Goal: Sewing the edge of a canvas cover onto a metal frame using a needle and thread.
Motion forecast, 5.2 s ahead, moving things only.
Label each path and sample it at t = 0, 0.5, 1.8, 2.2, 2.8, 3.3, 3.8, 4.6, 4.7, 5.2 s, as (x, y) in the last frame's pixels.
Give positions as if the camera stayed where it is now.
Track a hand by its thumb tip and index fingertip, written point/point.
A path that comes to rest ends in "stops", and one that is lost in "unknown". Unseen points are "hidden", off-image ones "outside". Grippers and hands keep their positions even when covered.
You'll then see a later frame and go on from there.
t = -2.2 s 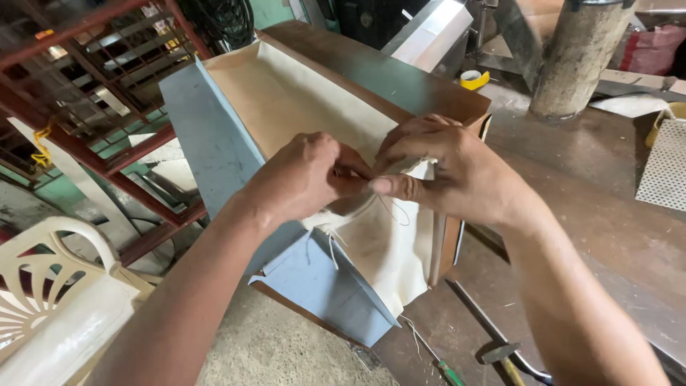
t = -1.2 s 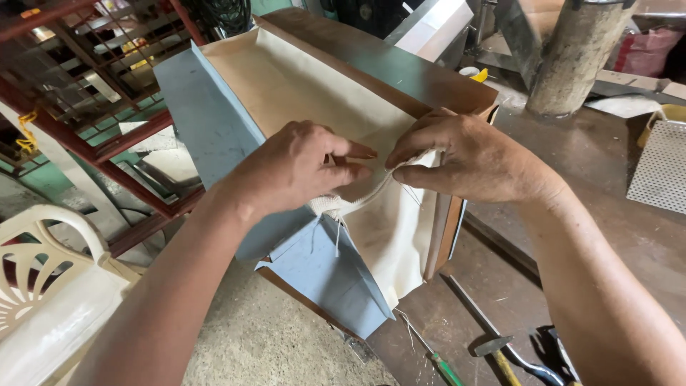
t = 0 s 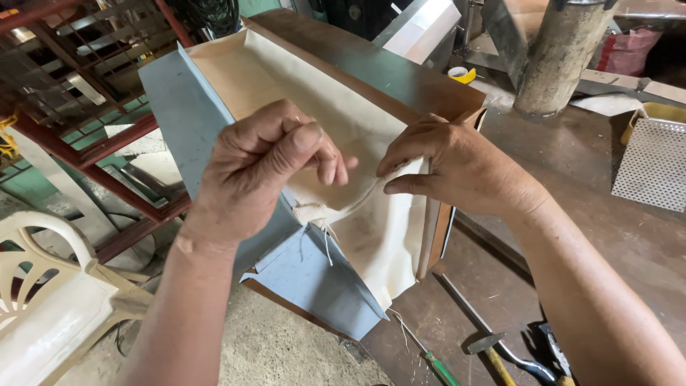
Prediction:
thin wire-like sewing needle and thread: (362, 177) (351, 192) hidden (383, 177) (403, 188) (444, 212) (411, 219) (373, 225) (372, 227) (381, 236)
left hand: (304, 142)/(310, 163) (326, 203)/(318, 243) (408, 187)/(398, 207) (401, 262)/(338, 151) (375, 184)/(406, 153) (395, 184)/(448, 168) (361, 210)/(342, 185) (353, 207)/(343, 209) (351, 206)/(344, 206) (365, 239)/(354, 215)
right hand: (387, 194)/(382, 177) (384, 184)/(383, 180) (403, 193)/(389, 165) (399, 187)/(392, 166) (425, 206)/(431, 191) (478, 222)/(487, 221) (440, 218)/(433, 213) (374, 217)/(384, 214) (366, 216)/(376, 216) (380, 238)/(386, 229)

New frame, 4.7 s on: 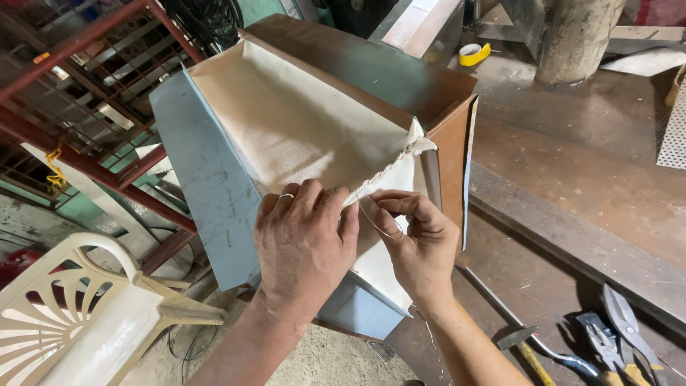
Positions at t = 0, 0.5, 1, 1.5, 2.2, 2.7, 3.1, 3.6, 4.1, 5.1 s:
thin wire-like sewing needle and thread: (373, 220) (382, 229) (370, 226) (362, 221) (364, 221) (365, 221) (362, 222) (363, 225) (360, 228) (357, 231)
left hand: (349, 199)/(340, 200) (366, 233)/(353, 209) (356, 224)/(340, 226) (345, 216)/(335, 192) (344, 203)/(337, 206) (344, 205)/(339, 208) (346, 206)/(341, 208) (350, 204)/(340, 197) (344, 207)/(337, 210) (340, 204)/(330, 212)
right hand: (366, 208)/(376, 208) (383, 231)/(387, 221) (369, 239)/(378, 232) (358, 215)/(362, 211) (361, 214)/(363, 210) (365, 213)/(366, 209) (364, 215)/(365, 211) (359, 212)/(358, 210) (355, 210)/(353, 203) (351, 211)/(348, 208)

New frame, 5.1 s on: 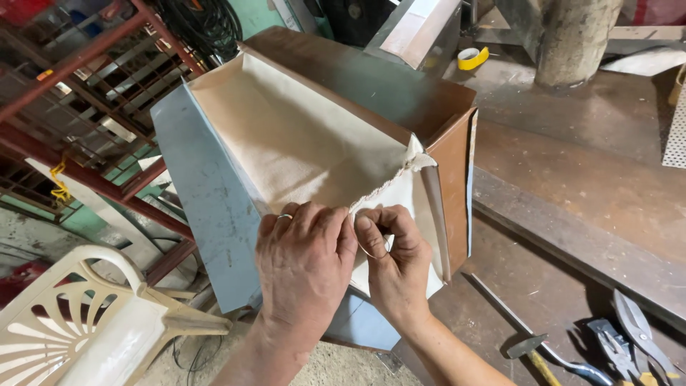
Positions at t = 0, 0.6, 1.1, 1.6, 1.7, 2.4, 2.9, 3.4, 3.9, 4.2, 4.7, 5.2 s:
thin wire-like sewing needle and thread: (366, 244) (357, 240) (358, 241) (363, 237) (363, 238) (363, 240) (366, 235) (355, 222) (350, 207) (356, 215) (346, 210) (321, 208)
left hand: (348, 217)/(339, 225) (341, 215)/(338, 207) (344, 220)/(339, 217) (346, 221)/(339, 222) (348, 218)/(339, 224) (345, 219)/(348, 210) (348, 220)/(340, 233) (346, 219)/(336, 228) (332, 203)/(318, 213) (338, 202)/(340, 205) (307, 189)/(309, 198) (259, 179)/(258, 179)
right hand: (359, 224)/(357, 220) (358, 248)/(354, 217) (357, 232)/(358, 224) (354, 228)/(354, 225) (355, 228)/(355, 224) (362, 232)/(365, 225) (361, 228)/(360, 224) (353, 221)/(356, 216) (363, 223)/(359, 220) (368, 242)/(369, 215) (373, 236)/(344, 205) (372, 223)/(351, 198)

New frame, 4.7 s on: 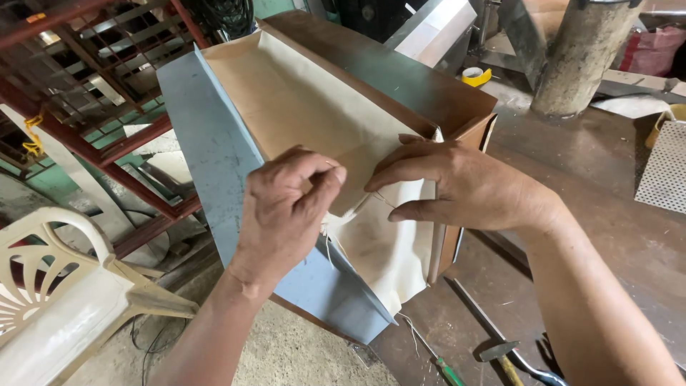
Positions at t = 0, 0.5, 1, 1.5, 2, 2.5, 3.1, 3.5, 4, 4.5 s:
thin wire-like sewing needle and thread: (375, 195) (365, 186) (367, 191) (359, 185) (348, 206) (351, 213) (383, 188) (423, 200) (431, 252) (405, 216)
left hand: (342, 171)/(340, 179) (309, 151)/(309, 150) (347, 156)/(354, 161) (344, 178)/(346, 195) (330, 219)/(330, 232) (335, 251)/(335, 257) (378, 177)/(378, 150) (391, 202)/(407, 168) (382, 204)/(397, 189) (367, 210)/(362, 217)
right hand: (395, 224)/(372, 191) (395, 211)/(378, 185) (395, 203)/(379, 188) (395, 209)/(383, 180) (394, 202)/(384, 187) (389, 193)/(389, 183) (395, 207)/(390, 170) (457, 212)/(458, 206) (476, 278)/(478, 267) (425, 242)/(432, 235)

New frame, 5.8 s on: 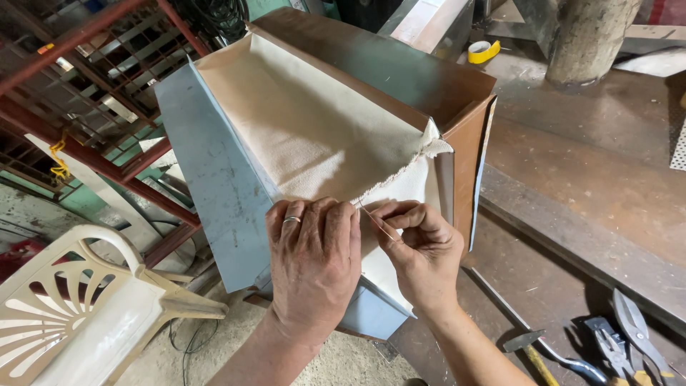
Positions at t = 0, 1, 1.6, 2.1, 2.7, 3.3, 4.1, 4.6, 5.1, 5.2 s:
thin wire-like sewing needle and thread: (381, 224) (378, 225) (374, 225) (368, 224) (375, 230) (369, 223) (351, 206) (343, 199) (302, 208) (301, 211)
left hand: (353, 210)/(351, 219) (353, 216)/(346, 210) (344, 219)/(339, 218) (344, 221)/(340, 223) (345, 222)/(336, 222) (345, 218)/(339, 219) (336, 210)/(324, 231) (337, 201)/(326, 210) (268, 187)/(269, 182) (280, 189)/(291, 176)
right hand: (377, 234)/(391, 234) (370, 224)/(385, 229) (367, 221)/(380, 227) (365, 220)/(375, 226) (363, 224)/(363, 214) (357, 215)/(353, 209) (353, 216)/(346, 212) (348, 221)/(342, 202) (357, 219)/(336, 205) (353, 210)/(340, 202)

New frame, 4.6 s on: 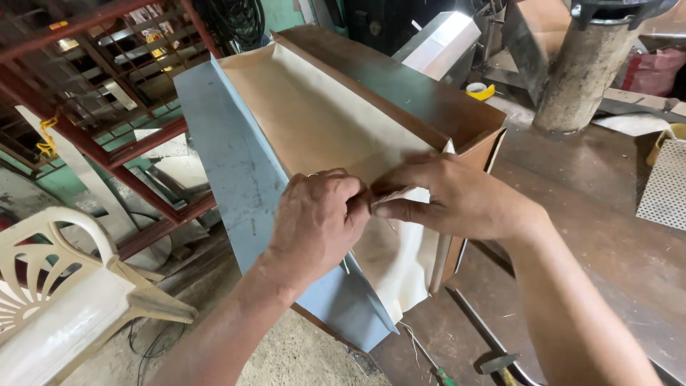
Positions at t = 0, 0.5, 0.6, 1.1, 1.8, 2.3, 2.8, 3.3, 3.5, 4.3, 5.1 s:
thin wire-like sewing needle and thread: (373, 199) (354, 196) (359, 197) (369, 213) (380, 238) (405, 224) (431, 210) (457, 196) (452, 208) (391, 218) (389, 219)
left hand: (367, 200)/(356, 207) (327, 173)/(328, 170) (343, 175)/(356, 165) (370, 251)/(369, 259) (403, 298)/(396, 292) (415, 262)/(411, 274) (367, 230)/(388, 213) (410, 196)/(441, 186) (420, 196)/(437, 180) (359, 220)/(350, 215) (356, 221)/(350, 217)
right hand: (382, 217)/(375, 201) (388, 216)/(371, 202) (385, 209)/(374, 200) (387, 211)/(386, 203) (386, 206)/(396, 197) (392, 210)/(397, 200) (408, 199)/(413, 184) (492, 208)/(478, 206) (498, 231)/(485, 215) (388, 257)/(394, 252) (379, 240)/(398, 246)

